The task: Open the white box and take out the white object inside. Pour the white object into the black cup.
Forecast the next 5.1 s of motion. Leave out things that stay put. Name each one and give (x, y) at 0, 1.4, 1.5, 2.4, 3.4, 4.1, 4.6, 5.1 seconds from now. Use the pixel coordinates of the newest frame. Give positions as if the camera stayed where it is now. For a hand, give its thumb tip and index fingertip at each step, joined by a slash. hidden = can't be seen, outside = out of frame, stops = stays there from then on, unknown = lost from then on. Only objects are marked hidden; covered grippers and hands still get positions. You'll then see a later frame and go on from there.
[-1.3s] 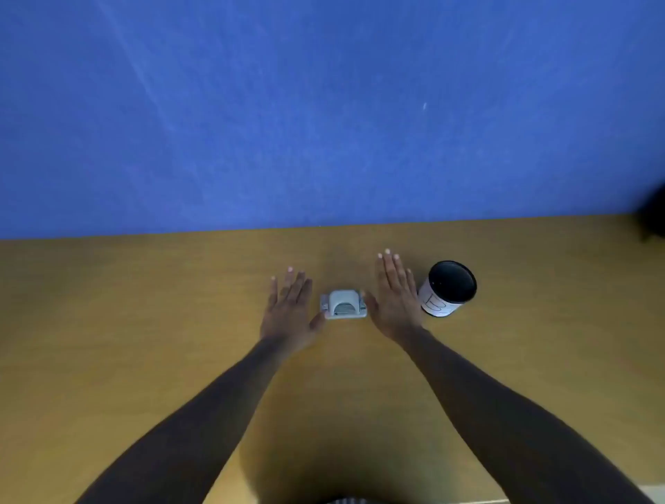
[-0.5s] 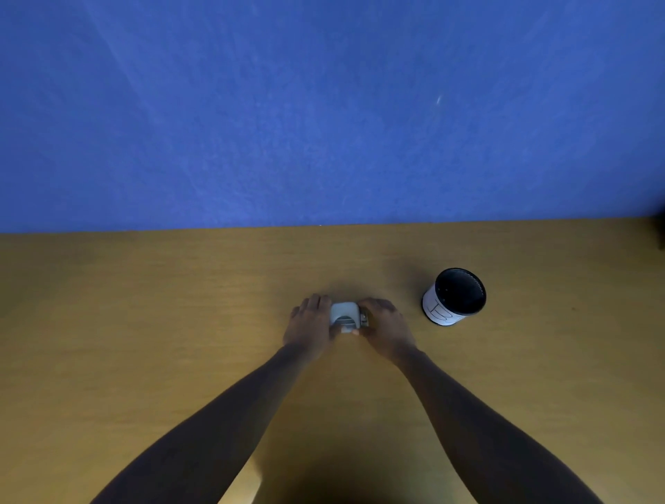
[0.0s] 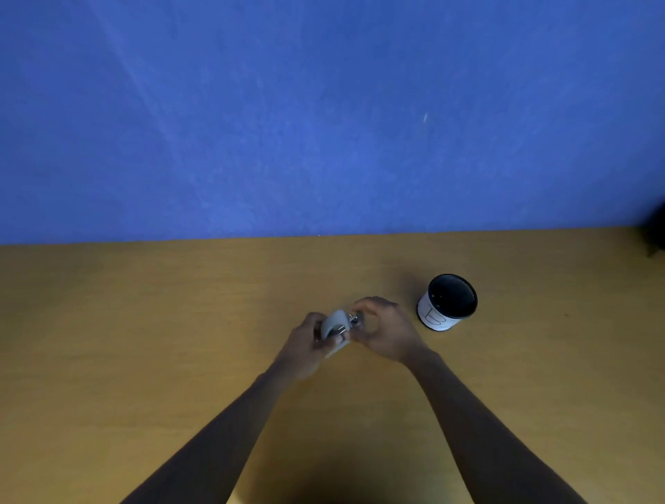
grey-white hole punch: (338, 329) (330, 361) (330, 362) (328, 369) (310, 348) (302, 344) (306, 343) (312, 344)
translucent plastic lid: hidden (329, 369) (329, 369) (326, 377) (308, 390) (372, 358) (374, 337) (378, 341)
left hand: (338, 336)/(329, 325) (323, 334)/(349, 345) (325, 334)/(351, 345) (322, 339)/(349, 348) (304, 333)/(319, 344) (293, 327)/(315, 335) (296, 325)/(319, 334) (298, 323)/(325, 334)
right hand: (347, 333)/(350, 312) (315, 321)/(320, 323) (317, 320)/(323, 324) (318, 325)/(320, 327) (329, 360)/(333, 361) (381, 374)/(382, 372) (378, 375)/(378, 371) (426, 335)/(468, 329)

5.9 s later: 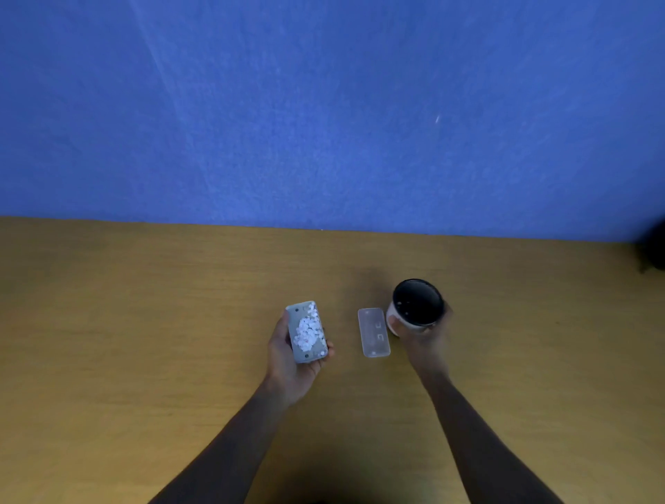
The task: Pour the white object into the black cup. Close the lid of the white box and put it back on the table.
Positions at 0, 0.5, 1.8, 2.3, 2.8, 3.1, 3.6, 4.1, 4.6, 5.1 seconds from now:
grey-white hole punch: (306, 333) (284, 307) (326, 313) (341, 319) (343, 320) (344, 320) (327, 303) (296, 303) (301, 309) (302, 307)
black cup with white label: (415, 307) (342, 337) (332, 344) (337, 351) (339, 350) (340, 351) (339, 341) (360, 340) (417, 310) (424, 304)
pile of white paper punchings: (308, 331) (285, 307) hidden hidden hidden hidden (334, 344) (354, 346) (409, 313) (418, 305)
left hand: (293, 310)/(319, 318) (262, 291)/(290, 287) (335, 318)/(330, 289) (354, 333)/(347, 299) (356, 335)/(352, 302) (358, 337)/(353, 305) (340, 307)/(336, 286) (279, 279)/(306, 282) (287, 284)/(315, 289) (289, 283)/(315, 289)
right hand: (391, 317)/(431, 296) (322, 359)/(351, 321) (302, 359)/(335, 316) (306, 357)/(336, 320) (310, 355)/(335, 322) (313, 354)/(336, 321) (313, 357)/(347, 317) (338, 361)/(375, 322) (392, 318)/(433, 299) (400, 315)/(439, 299)

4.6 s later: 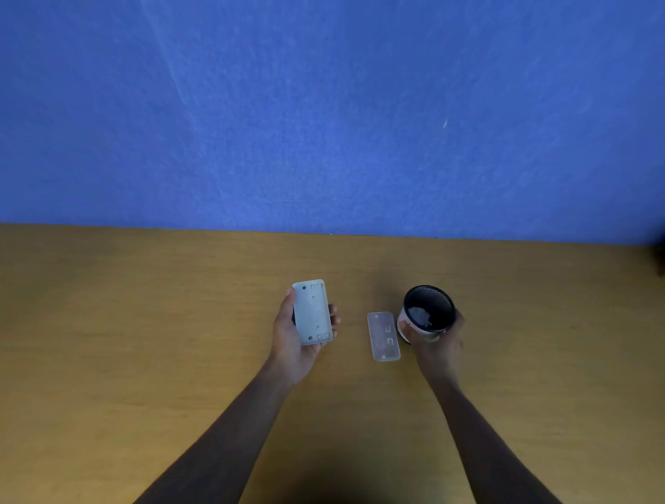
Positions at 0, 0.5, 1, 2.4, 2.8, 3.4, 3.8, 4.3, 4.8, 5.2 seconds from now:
grey-white hole punch: (312, 312) (312, 311) (316, 316) (320, 325) (320, 326) (328, 333) (330, 334) (328, 339) (327, 338) (327, 332)
translucent plastic lid: (383, 337) (383, 337) (386, 334) (317, 331) (315, 334) (323, 342) (324, 342) (322, 348) (322, 355) hidden
left hand: (298, 287)/(326, 292) (299, 286)/(325, 293) (301, 292)/(331, 298) (303, 307)/(339, 320) (307, 304)/(337, 320) (321, 306)/(349, 321) (319, 308)/(349, 316) (322, 313)/(349, 320) (326, 312)/(350, 314) (328, 317)/(332, 318)
right hand: (402, 322)/(443, 303) (410, 319)/(449, 303) (376, 353)/(398, 348) (325, 355)/(325, 330) (322, 364)/(324, 335) (334, 342)/(332, 326) (308, 368)/(331, 291) (307, 384)/(327, 299) (315, 354)/(327, 306) (331, 353)/(332, 311)

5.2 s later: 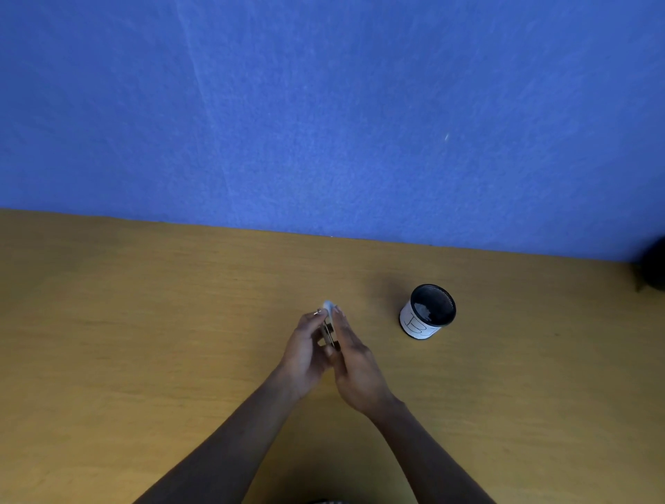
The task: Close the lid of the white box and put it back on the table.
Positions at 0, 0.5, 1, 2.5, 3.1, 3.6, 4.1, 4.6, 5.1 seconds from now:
grey-white hole punch: (328, 326) (339, 340) (345, 340) (344, 336) (341, 337) (342, 343) (343, 337) (337, 330) (339, 328)
left hand: (330, 312)/(333, 313) (347, 323)/(338, 331) (334, 317)/(337, 312) (334, 344)/(338, 327) (327, 346)/(332, 341) (322, 348)/(334, 341) (327, 326)/(323, 323) (328, 333)/(324, 319) (327, 327)/(327, 317)
right hand: (332, 346)/(334, 306) (347, 331)/(339, 330) (359, 332)/(348, 315) (357, 358)/(347, 349) (354, 359)/(344, 352) (359, 340)/(358, 324) (353, 329)/(358, 329) stops

